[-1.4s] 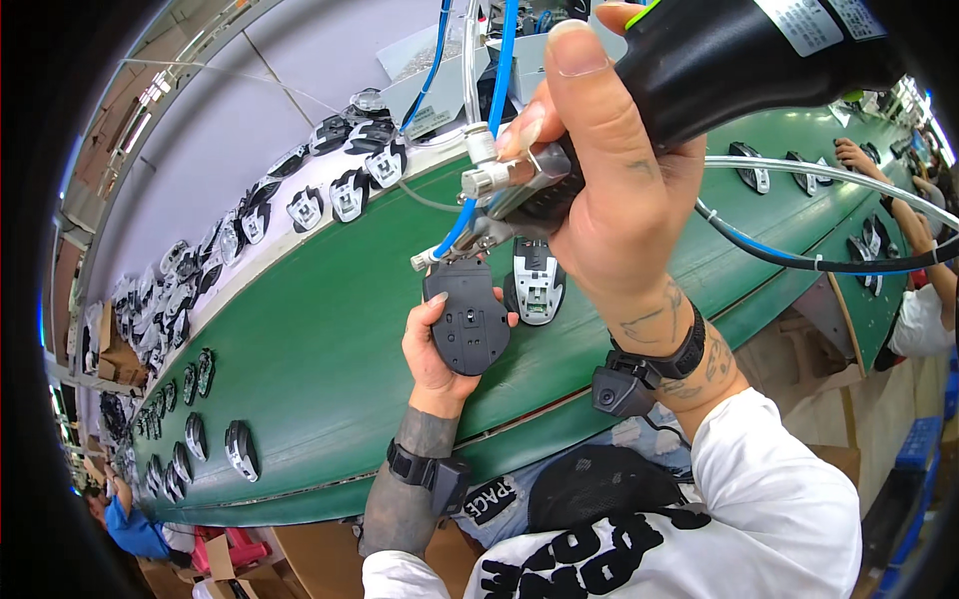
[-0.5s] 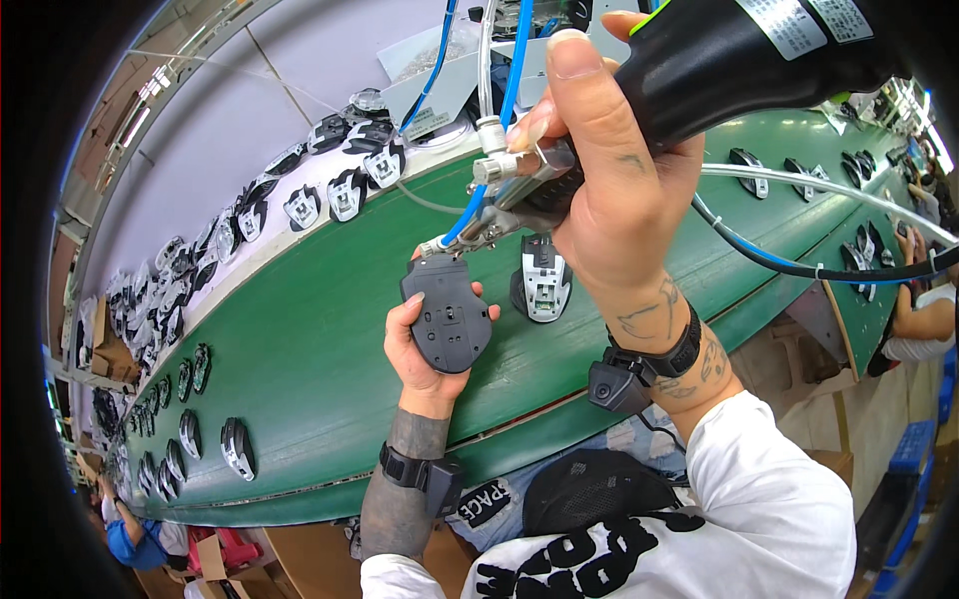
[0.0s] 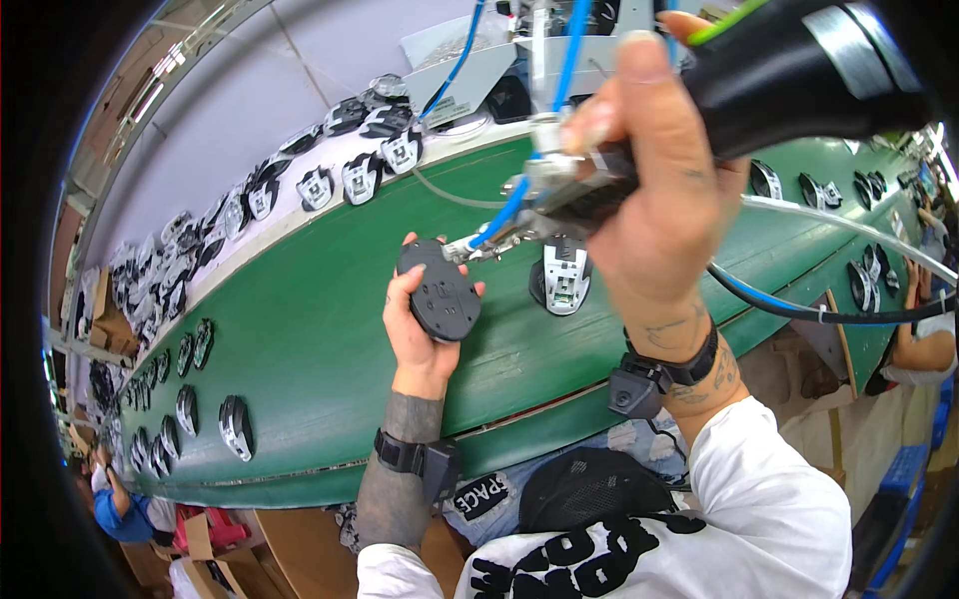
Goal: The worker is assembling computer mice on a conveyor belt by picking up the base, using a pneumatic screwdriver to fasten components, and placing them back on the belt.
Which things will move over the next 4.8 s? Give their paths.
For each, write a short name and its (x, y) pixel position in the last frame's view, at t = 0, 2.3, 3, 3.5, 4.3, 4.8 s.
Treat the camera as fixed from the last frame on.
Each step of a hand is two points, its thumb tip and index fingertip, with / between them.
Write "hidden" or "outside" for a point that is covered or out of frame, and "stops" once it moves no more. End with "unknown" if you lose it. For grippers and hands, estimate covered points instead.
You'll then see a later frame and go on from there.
black pneumatic screwdriver: (719, 108) hidden (634, 189) (629, 184) (605, 141) (728, 152)
black and white computer mouse: (439, 291) (451, 272) (526, 273) stops
black and white computer mouse: (235, 427) (235, 427) (248, 411) (212, 324) (357, 305) (429, 286)
left hand: (416, 272)/(423, 235) (483, 277)/(455, 239) (270, 406)/(231, 405) (226, 339)/(210, 310) (387, 309)/(361, 272) (425, 252)/(434, 228)

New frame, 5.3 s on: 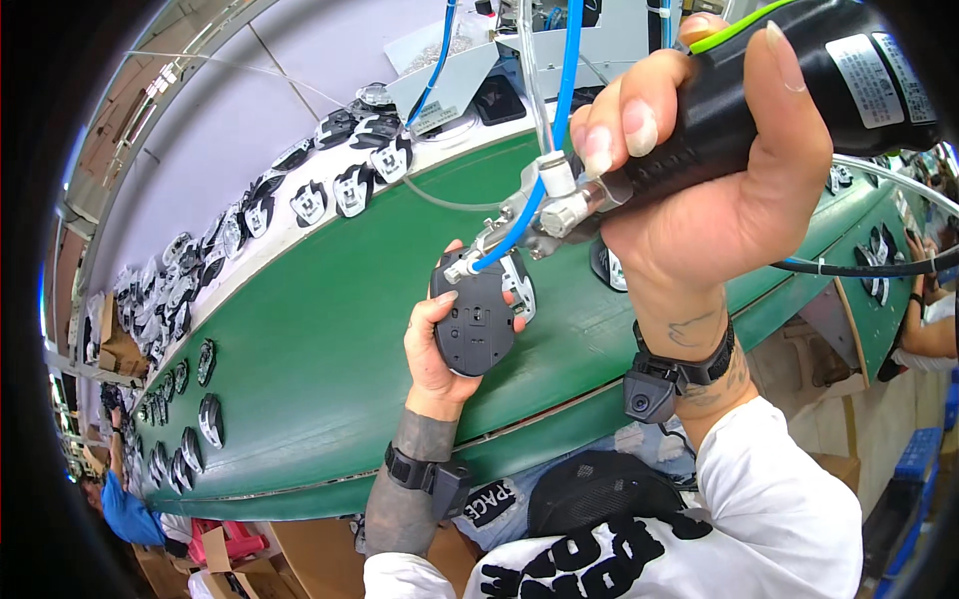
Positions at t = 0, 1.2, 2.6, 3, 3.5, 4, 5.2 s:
black pneumatic screwdriver: (712, 127) hidden (634, 169) (710, 158) (641, 196) (611, 151) (650, 94)
black and white computer mouse: (472, 313) (456, 313) (411, 309) (414, 302) (429, 302) (427, 300) (413, 371)
black and white computer mouse: (210, 419) (210, 419) (210, 419) (210, 419) (210, 419) (210, 419) (227, 407)
left hand: (444, 294)/(476, 254) (425, 310)/(454, 265) (385, 304)/(390, 251) (381, 279)/(396, 250) (402, 287)/(416, 256) (408, 276)/(410, 261) (253, 392)/(215, 389)

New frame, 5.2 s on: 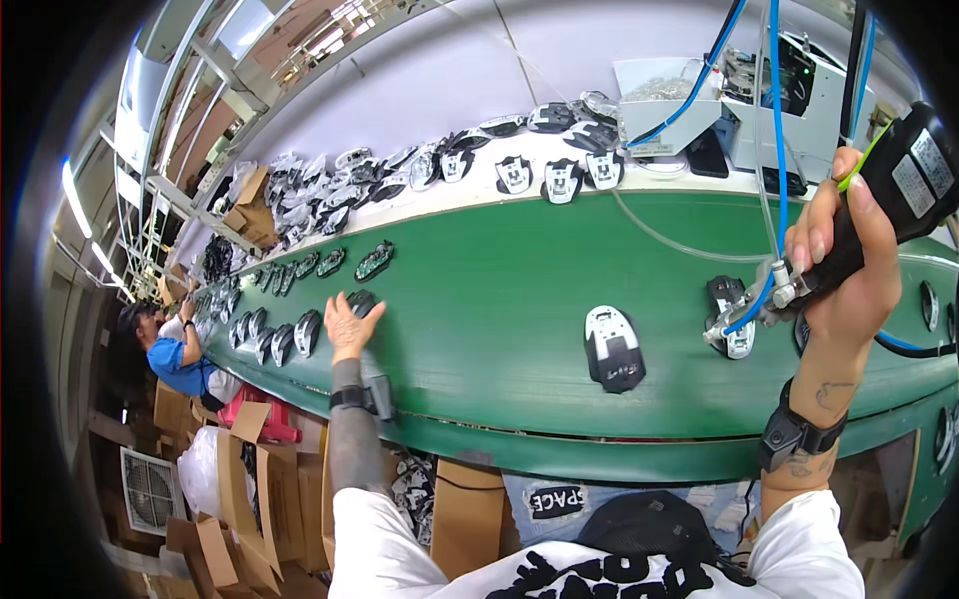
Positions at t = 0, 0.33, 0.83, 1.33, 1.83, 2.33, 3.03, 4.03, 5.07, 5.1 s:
black pneumatic screwdriver: (854, 228) (854, 231) (844, 223) (863, 240) (869, 257) (882, 282) (887, 271) (886, 264) (854, 273) (856, 273)
black and white computer mouse: (360, 305) (385, 250) (413, 261) (595, 329) (610, 321) (644, 324) (689, 333) (672, 321) (619, 296) (619, 296)
left hand: (399, 305)/(361, 284) (388, 274)/(372, 234) (425, 284)/(416, 248) (647, 330)/(625, 280) (641, 280)/(645, 250) (653, 296)/(663, 274) (642, 309)/(666, 279) (626, 297)/(645, 263) (580, 272)/(597, 243) (579, 272)/(596, 244)
right hand: (861, 184)/(819, 153) (859, 193)/(829, 172) (857, 191)/(823, 170) (880, 188)/(851, 166) (933, 214)/(896, 200) (941, 259)/(910, 206) (935, 245)/(889, 188) (944, 253)/(904, 202) (897, 257)/(839, 201) (897, 257)/(840, 201)

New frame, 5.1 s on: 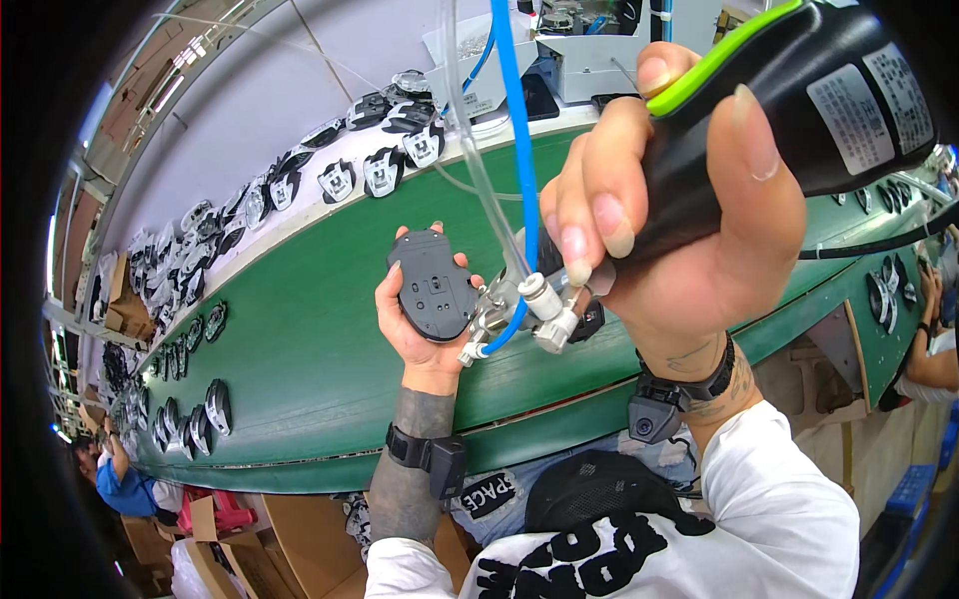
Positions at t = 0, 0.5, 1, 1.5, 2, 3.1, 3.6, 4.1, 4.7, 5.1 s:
black pneumatic screwdriver: (707, 157) (687, 150) (703, 175) (645, 136) (663, 177) hidden (679, 172) (691, 129) (659, 98) (636, 97)
black and white computer mouse: (432, 285) (439, 287) (454, 292) (465, 283) (486, 271) (519, 286) stops
black and white computer mouse: (217, 406) (217, 406) (217, 406) (217, 406) (217, 406) (220, 315) (236, 308) (271, 324) (357, 315) (453, 280)
left hand: (391, 271)/(405, 233) (400, 270)/(415, 233) (422, 273)/(439, 247) (459, 264)/(458, 235) (496, 288)/(474, 256) (226, 335)/(206, 301) (246, 324)/(231, 286) (292, 328)/(266, 302) (379, 321)/(362, 292) (421, 244)/(442, 235)
right hand: (771, 119)/(646, 62) (669, 84)/(559, 80) (821, 107)/(646, 29) (651, 91)/(549, 85) (730, 82)/(643, 44) unknown

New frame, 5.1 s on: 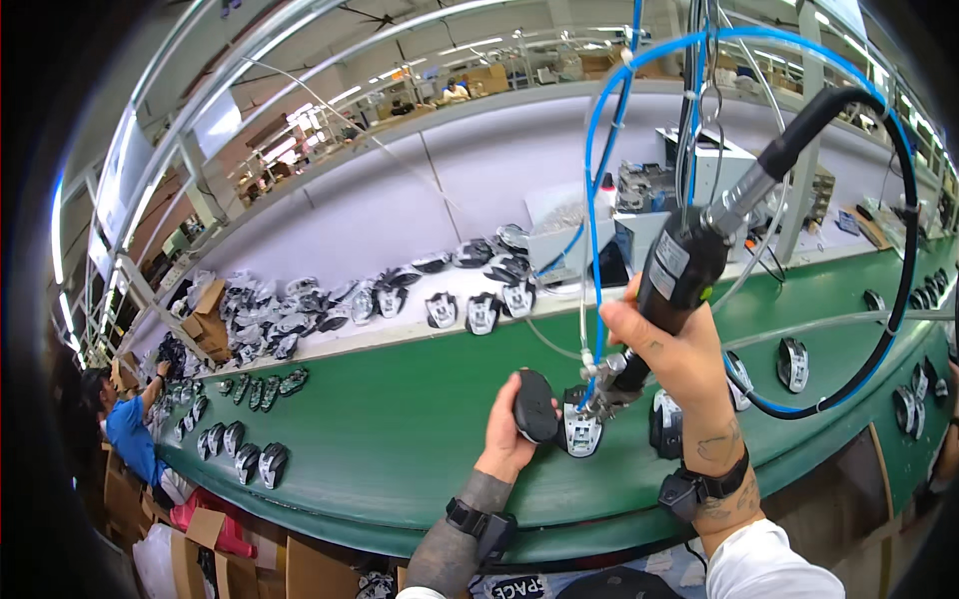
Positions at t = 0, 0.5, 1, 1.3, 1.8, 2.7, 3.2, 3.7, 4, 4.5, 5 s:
black pneumatic screwdriver: (667, 297) (715, 296) (710, 305) (705, 307) (707, 314) (667, 328) (673, 330) (686, 337) (679, 335) (697, 320) (712, 314)
black and white computer mouse: (535, 406) (547, 412) (552, 417) (554, 418) (561, 422) (525, 406) (523, 406) (533, 412) (538, 409) (533, 404) (544, 404)
left hand: (513, 375)/(529, 371) (522, 398)/(538, 373) (527, 403)/(545, 372) (529, 401)/(549, 371) (536, 401)/(571, 387) (499, 388)/(510, 363) (494, 389)/(510, 363) (513, 394)/(525, 379) (521, 388)/(537, 367) (552, 415)/(538, 382) (568, 406)/(553, 377)
right hand: (607, 310)/(623, 301) (748, 258)/(688, 253) (755, 270)/(689, 261) (775, 284)/(697, 265) (788, 301)/(702, 269) (737, 286)/(625, 277) (740, 302)/(643, 289) (781, 331)/(669, 286) (775, 336)/(665, 300) (699, 293)/(669, 248) (788, 285)/(776, 243)

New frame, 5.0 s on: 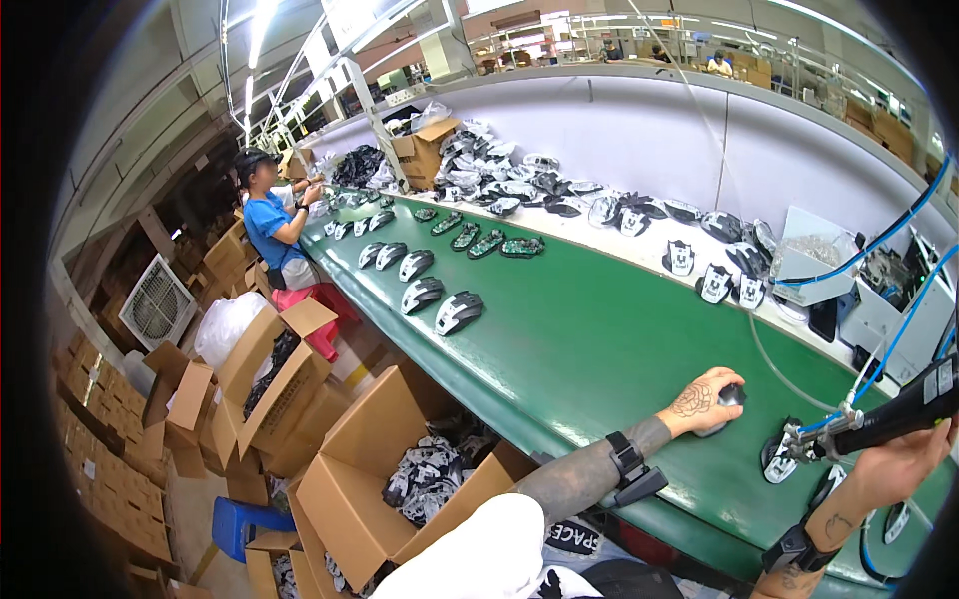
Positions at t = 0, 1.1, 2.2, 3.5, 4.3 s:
black pneumatic screwdriver: (907, 412) (900, 414) (901, 401) (889, 385) (897, 400)
black and white computer mouse: (727, 398) (735, 426) stops
black and white computer mouse: (458, 311) (526, 243) (574, 312) (727, 395) (727, 404)
left hand: (739, 413)/(741, 380) (508, 265)/(509, 225) (574, 329)/(567, 289) (730, 362)/(739, 362) (731, 374)/(737, 361)

